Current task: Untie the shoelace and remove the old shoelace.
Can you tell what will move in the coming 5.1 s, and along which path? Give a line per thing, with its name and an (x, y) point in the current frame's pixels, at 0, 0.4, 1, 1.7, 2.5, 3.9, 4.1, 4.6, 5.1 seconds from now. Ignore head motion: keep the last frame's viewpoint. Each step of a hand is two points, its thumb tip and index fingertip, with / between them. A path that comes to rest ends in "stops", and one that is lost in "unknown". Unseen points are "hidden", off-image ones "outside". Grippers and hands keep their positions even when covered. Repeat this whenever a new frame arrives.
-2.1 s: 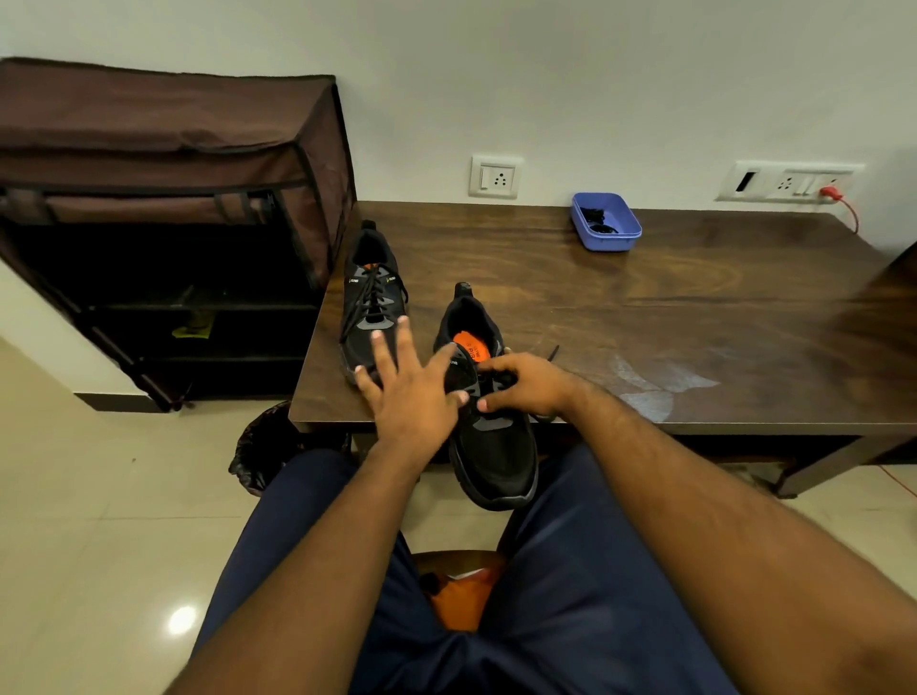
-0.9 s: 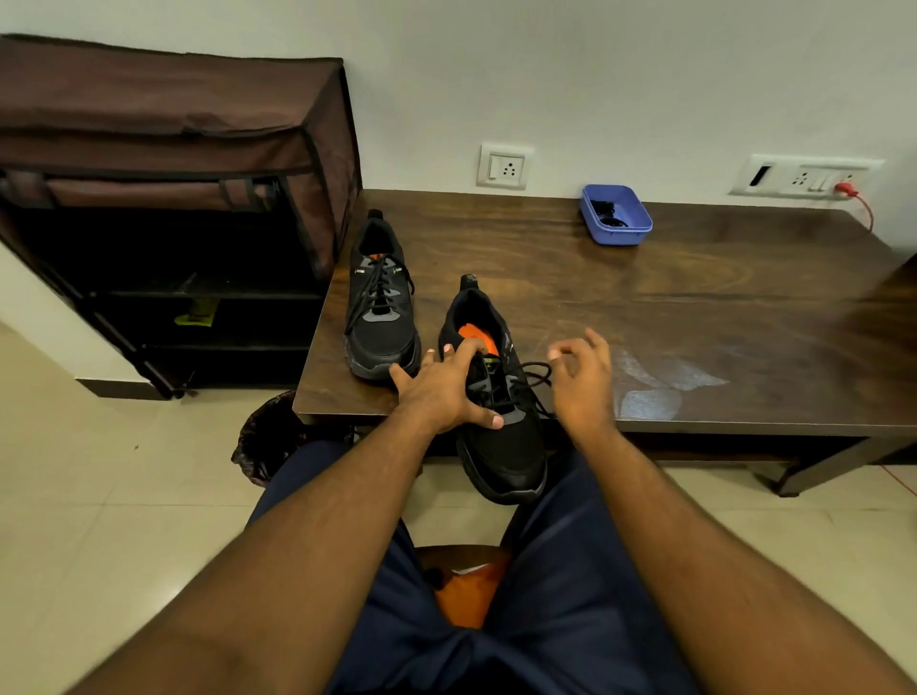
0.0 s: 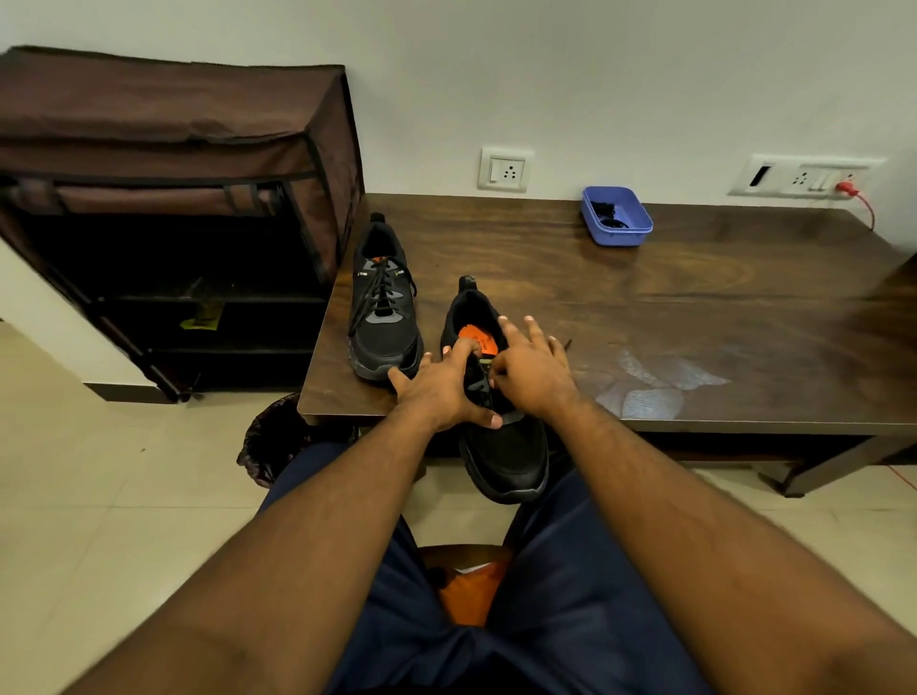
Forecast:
old black shoelace: (500, 378) (591, 345) (515, 373) (511, 377) (492, 374) (470, 356) (448, 372) (468, 369) (513, 399)
left hand: (503, 426)/(477, 351) (504, 426)/(479, 352) (506, 426)/(480, 352) (509, 384)/(507, 378) (472, 358)/(479, 360) (424, 343)/(436, 345) (376, 358)/(359, 347) (432, 352)/(440, 350) (514, 419)/(508, 349)
right hand: (492, 375)/(489, 379) (666, 299)/(660, 287) (513, 360)/(514, 368) (524, 410)/(501, 336) (518, 411)/(504, 352) (518, 412)/(509, 353) (515, 414)/(507, 355) (517, 413)/(508, 353) (520, 403)/(526, 386)

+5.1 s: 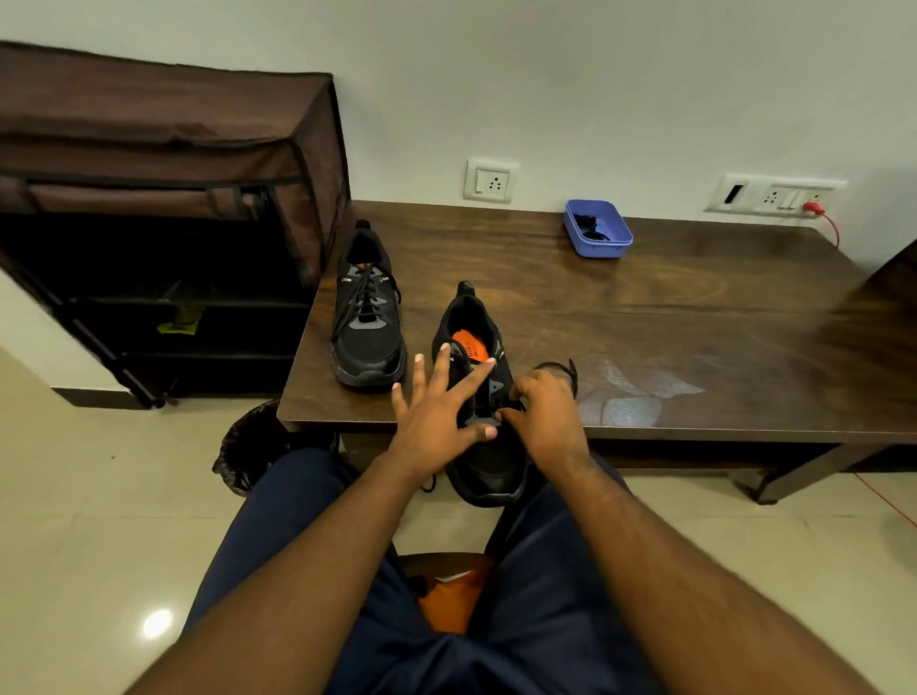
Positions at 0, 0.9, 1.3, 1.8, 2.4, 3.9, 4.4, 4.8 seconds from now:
right hand: (503, 411)/(509, 393) (499, 405)/(497, 409) (499, 400)/(498, 409) (509, 413)/(498, 394) (492, 401)/(486, 402) (500, 407)/(493, 409) (500, 399)/(495, 424) (488, 402)/(500, 405)

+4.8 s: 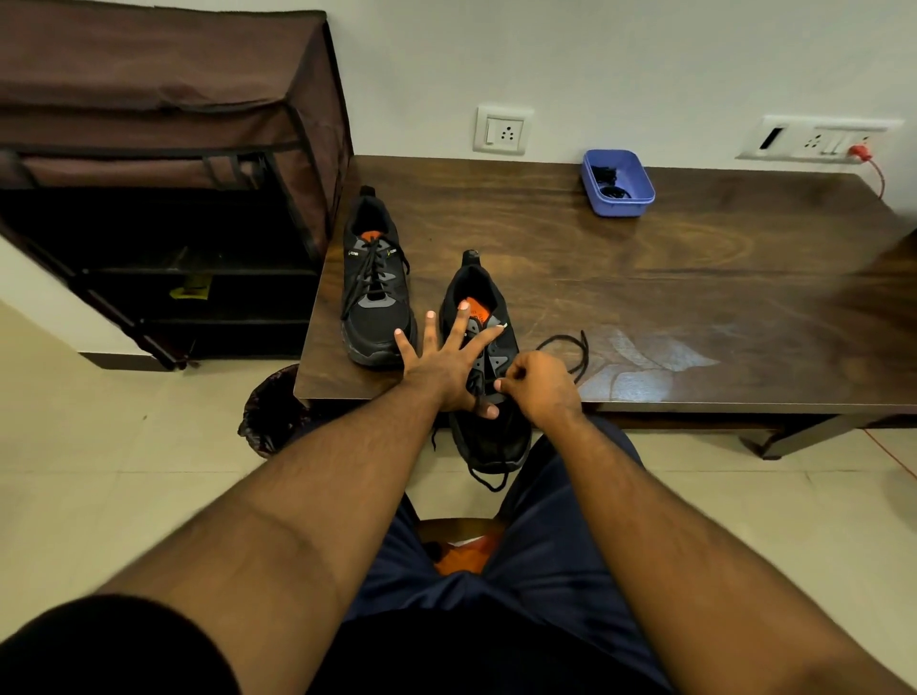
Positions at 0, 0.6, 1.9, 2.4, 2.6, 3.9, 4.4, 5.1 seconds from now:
old black shoelace: (500, 385) (538, 374) (529, 370) (542, 337) (477, 371) (466, 387) (474, 367) (445, 392)
left hand: (493, 417)/(497, 325) (495, 417)/(497, 323) (489, 409)/(493, 316) (472, 380)/(464, 330) (479, 353)/(473, 374) (464, 395)/(459, 397) (481, 354)/(456, 373) (434, 384)/(431, 394)
right hand: (498, 382)/(510, 387) (550, 351)/(541, 332) (529, 375)/(524, 374) (505, 389)/(500, 349) (477, 394)/(505, 338) (464, 396)/(492, 338) stops

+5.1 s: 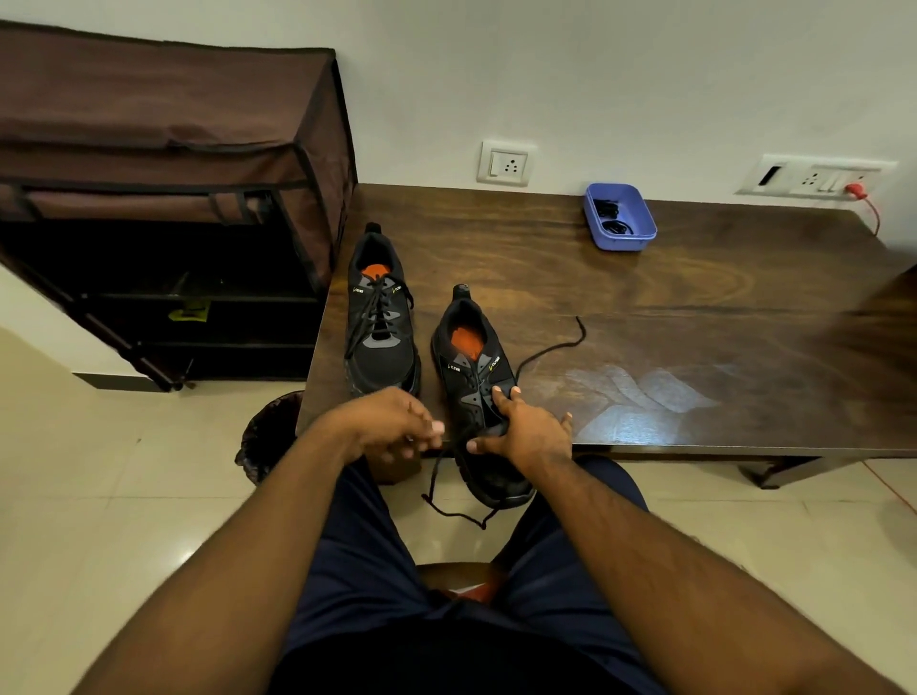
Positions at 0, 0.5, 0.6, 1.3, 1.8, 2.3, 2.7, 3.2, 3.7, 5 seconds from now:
old black shoelace: (450, 441) (472, 447) (453, 452) (464, 440) (439, 413) (499, 402) (482, 384) (411, 327) (241, 156) (215, 395)
left hand: (440, 435)/(436, 445) (481, 452)/(479, 455) (462, 459)/(455, 459) (462, 438)/(451, 442) (446, 394)/(445, 412) (499, 388)/(500, 389) (497, 349)/(504, 350) (352, 233)/(353, 252) (280, 228)/(318, 236) (200, 382)/(199, 390)
right hand: (467, 443)/(496, 382) (475, 440)/(496, 382) (470, 441)/(495, 381) (468, 445)/(496, 381) (469, 446)/(494, 384) (532, 433)/(531, 421) (484, 385)/(490, 364) (386, 285)/(382, 271) (193, 91)/(174, 59) (239, 398)/(224, 394)

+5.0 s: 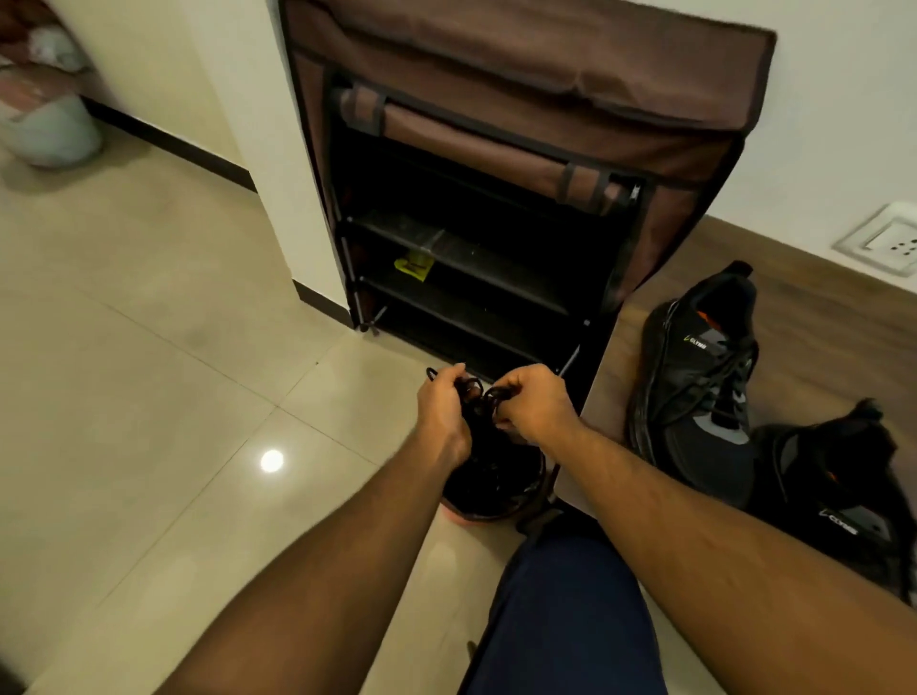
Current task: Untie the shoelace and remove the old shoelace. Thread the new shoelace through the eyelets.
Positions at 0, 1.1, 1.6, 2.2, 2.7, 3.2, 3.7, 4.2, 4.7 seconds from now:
new black shoelace: outside outside outside outside outside outside outside outside (817, 632)
left hand: (465, 373)/(466, 385) (655, 378)/(665, 345) outside outside outside outside outside outside (890, 667)/(900, 688)
right hand: (502, 414)/(488, 401) (699, 402)/(671, 372) outside outside outside outside outside outside outside

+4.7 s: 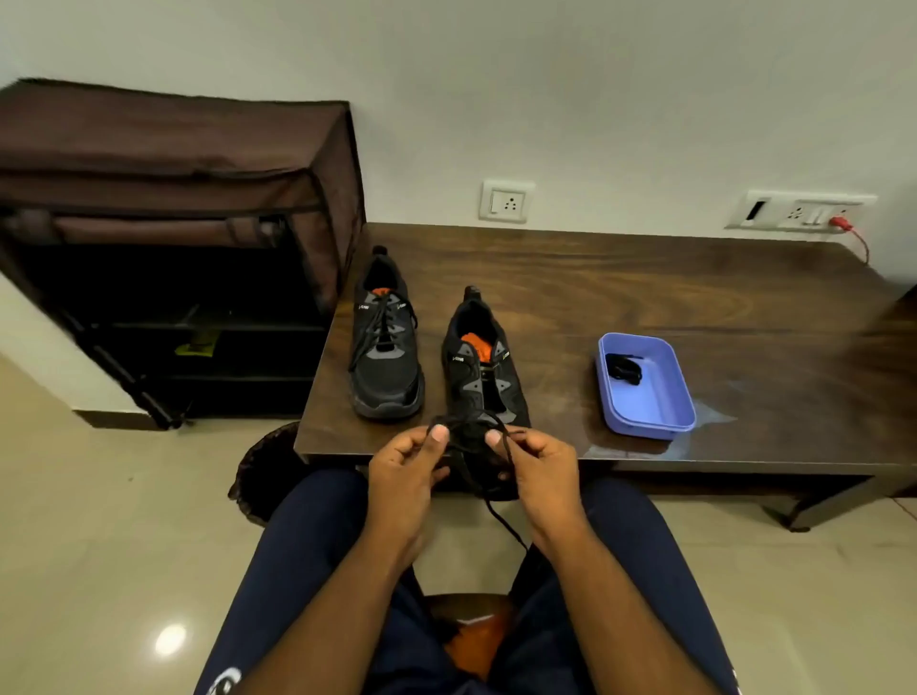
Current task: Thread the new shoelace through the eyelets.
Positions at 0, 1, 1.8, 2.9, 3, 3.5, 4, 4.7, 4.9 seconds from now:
new black shoelace: (473, 447) (478, 499) (456, 317) (441, 417) (448, 420) (466, 445) (428, 382) stops
left hand: (439, 429)/(451, 438) (450, 436)/(436, 434) (382, 201)/(394, 203) (379, 401)/(392, 411) (377, 404)/(392, 416) (451, 429)/(454, 420) (501, 427)/(491, 394) (494, 433)/(492, 402) (495, 432)/(492, 402)
right hand: (492, 439)/(486, 438) (479, 392)/(476, 400) (519, 268)/(522, 276) (533, 443)/(548, 459) (552, 437)/(565, 448) (566, 366)/(585, 376) (542, 414)/(532, 405) (530, 412)/(524, 415) (527, 410)/(520, 415)

